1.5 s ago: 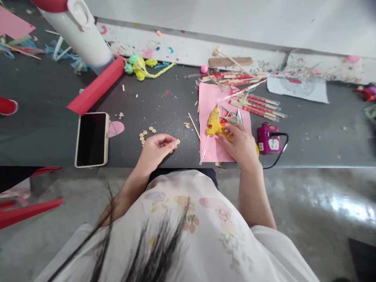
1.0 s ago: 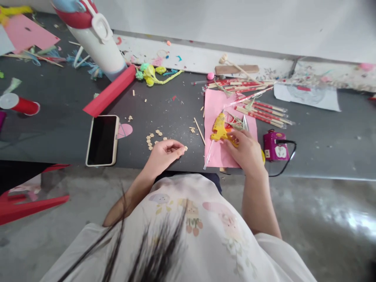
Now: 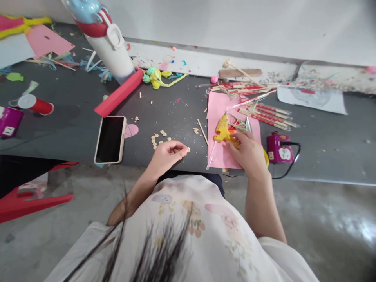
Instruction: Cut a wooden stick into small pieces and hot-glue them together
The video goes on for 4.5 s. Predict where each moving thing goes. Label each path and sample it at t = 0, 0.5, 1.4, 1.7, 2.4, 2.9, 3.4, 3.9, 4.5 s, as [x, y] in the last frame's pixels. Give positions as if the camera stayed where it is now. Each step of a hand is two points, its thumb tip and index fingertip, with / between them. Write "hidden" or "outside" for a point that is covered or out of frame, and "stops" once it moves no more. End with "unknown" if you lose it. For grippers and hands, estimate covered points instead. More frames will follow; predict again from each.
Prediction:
yellow hot glue gun: [223, 132] [223, 131] [224, 130] [224, 130] [225, 131] [225, 131] [225, 130] [261, 131] [261, 134]
small glued wooden cluster: [189, 150] [187, 147] [191, 139] [191, 137] [192, 134] stops
left hand: [189, 150]/[187, 151] [188, 148]/[186, 150] [189, 140]/[188, 143] [188, 137]/[186, 140] [184, 139]/[181, 141] [186, 140]/[184, 141] [187, 142]/[186, 144] [191, 144]/[189, 146] [192, 145]/[191, 147]
right hand: [228, 143]/[230, 136] [228, 142]/[230, 136] [228, 142]/[229, 137] [230, 142]/[229, 136] [230, 142]/[229, 136] [230, 143]/[235, 134] [232, 142]/[235, 141] [266, 143]/[270, 142] [262, 144]/[267, 147]

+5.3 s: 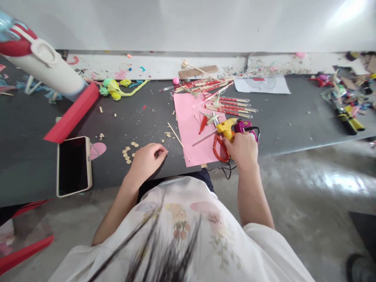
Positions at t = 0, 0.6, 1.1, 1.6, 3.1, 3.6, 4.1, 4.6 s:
thin wooden stick: [176, 135] [175, 134] [179, 127] [180, 135] [172, 143] stops
left hand: [166, 152]/[166, 154] [163, 154]/[163, 156] [160, 155]/[161, 157] [173, 142]/[170, 133] [150, 148]/[150, 150] [148, 140]/[150, 142] [154, 140]/[154, 141] [154, 141]/[155, 143]
right hand: [226, 138]/[232, 140] [183, 145]/[183, 145] [190, 140]/[191, 141] [196, 144]/[196, 144] [188, 151]/[188, 152] [185, 150]/[184, 151] stops

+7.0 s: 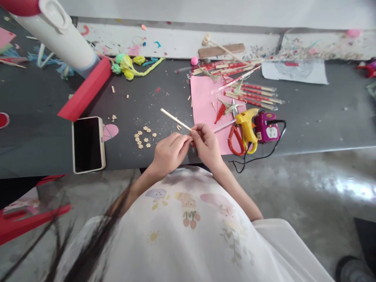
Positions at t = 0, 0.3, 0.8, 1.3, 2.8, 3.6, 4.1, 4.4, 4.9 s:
thin wooden stick: [177, 120] [174, 128] [174, 127] [193, 117] [171, 117] [184, 108] [191, 103] [181, 108] [194, 103]
small glued wooden cluster: hidden hidden hidden [196, 139] hidden [190, 136] [192, 134] [188, 135] [182, 131]
left hand: [188, 143]/[190, 141] [188, 147]/[188, 147] [186, 145]/[185, 146] [178, 145]/[180, 144] [184, 140]/[186, 141] [173, 136]/[177, 140] [184, 142]/[185, 136] [187, 138]/[187, 137] [183, 129]/[180, 135]
right hand: [191, 131]/[192, 132] [191, 137]/[190, 137] [189, 135]/[188, 135] [197, 130]/[197, 132] [188, 131]/[189, 131] [192, 126]/[193, 129] [193, 125]/[193, 129] [188, 128]/[189, 131] [198, 125]/[198, 128]

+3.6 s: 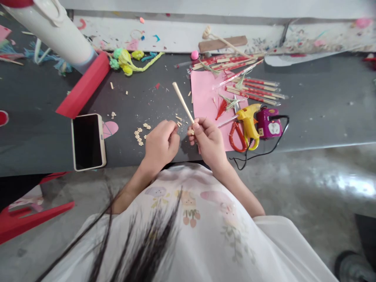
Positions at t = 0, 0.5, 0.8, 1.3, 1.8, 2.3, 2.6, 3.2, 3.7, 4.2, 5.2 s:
thin wooden stick: [184, 103] [191, 98] [181, 103] [195, 98] [192, 98] [205, 99] [206, 101] [194, 114] [191, 124] [190, 128] [194, 135]
small glued wooden cluster: [190, 132] [192, 130] [188, 131] [182, 126] [183, 128] [170, 122] stops
left hand: [173, 132]/[177, 136] [185, 138]/[185, 132] [187, 134]/[187, 133] [184, 125]/[180, 131] [185, 128]/[180, 137] [168, 123]/[167, 125] [169, 122]/[168, 126] [171, 134]/[173, 134] [189, 143]/[192, 142] [194, 134]/[193, 142] [195, 130]/[190, 139]
right hand: [192, 122]/[193, 125] [193, 121]/[193, 125] [188, 124]/[189, 127] [199, 121]/[199, 123] [198, 121]/[196, 123] [208, 119]/[208, 122] [210, 121]/[209, 123] [207, 128]/[208, 127] [206, 134]/[205, 135] [205, 143]/[204, 144] [245, 127]/[252, 128]

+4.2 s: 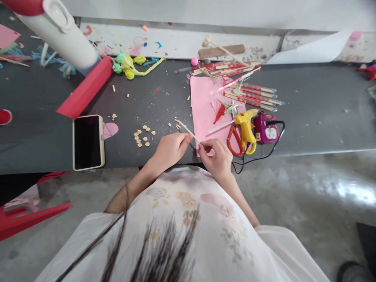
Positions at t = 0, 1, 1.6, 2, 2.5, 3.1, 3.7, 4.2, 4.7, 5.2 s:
yellow hot glue gun: [246, 123] [247, 119] [220, 121] [207, 121] stops
thin wooden stick: [188, 131] [192, 138] [185, 138] [185, 141] [186, 142] [188, 143] [154, 144] [143, 138] [139, 119] [122, 133]
left hand: [191, 137]/[191, 145] [193, 133]/[188, 142] [187, 134]/[183, 143] [186, 137]/[183, 145] [187, 139]/[184, 146] [190, 141]/[186, 149] [154, 142]/[159, 146] [129, 147]/[142, 146] [153, 164]/[148, 163] [146, 169]/[148, 174]
right hand: [203, 146]/[201, 147] [242, 132]/[249, 133] [226, 134]/[229, 132] [215, 132]/[219, 131] [243, 132]/[248, 129] [239, 139]/[245, 135] [164, 148]/[166, 153] [145, 149]/[150, 156] [144, 133]/[144, 142] [131, 142]/[142, 152]

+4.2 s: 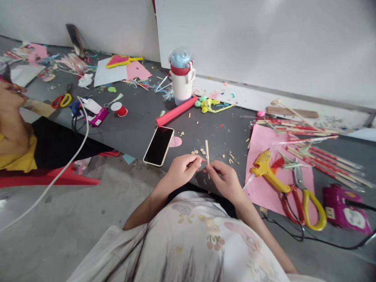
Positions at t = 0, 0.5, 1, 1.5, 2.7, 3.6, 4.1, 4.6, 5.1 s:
thin wooden stick: [207, 157] [216, 144] [199, 148] [207, 150] [212, 153] [220, 152] [218, 152] [224, 157] [232, 163]
red-handled pruning shears: hidden hidden hidden hidden [123, 126] [132, 115] [207, 122] [249, 138] [259, 144]
left hand: [201, 160]/[205, 163] [212, 182]/[204, 179] [210, 185]/[205, 189] [203, 170]/[204, 177] [128, 137]/[127, 135] [129, 136]/[128, 130] [192, 141]/[195, 138] [227, 155]/[227, 154] [224, 143]/[224, 133]
right hand: [207, 166]/[206, 174] [217, 154]/[212, 161] [207, 158]/[208, 169] [218, 160]/[219, 170] [221, 162]/[219, 166] [226, 160]/[224, 165] [217, 154]/[214, 151] [234, 147]/[233, 156] [248, 155]/[247, 161]

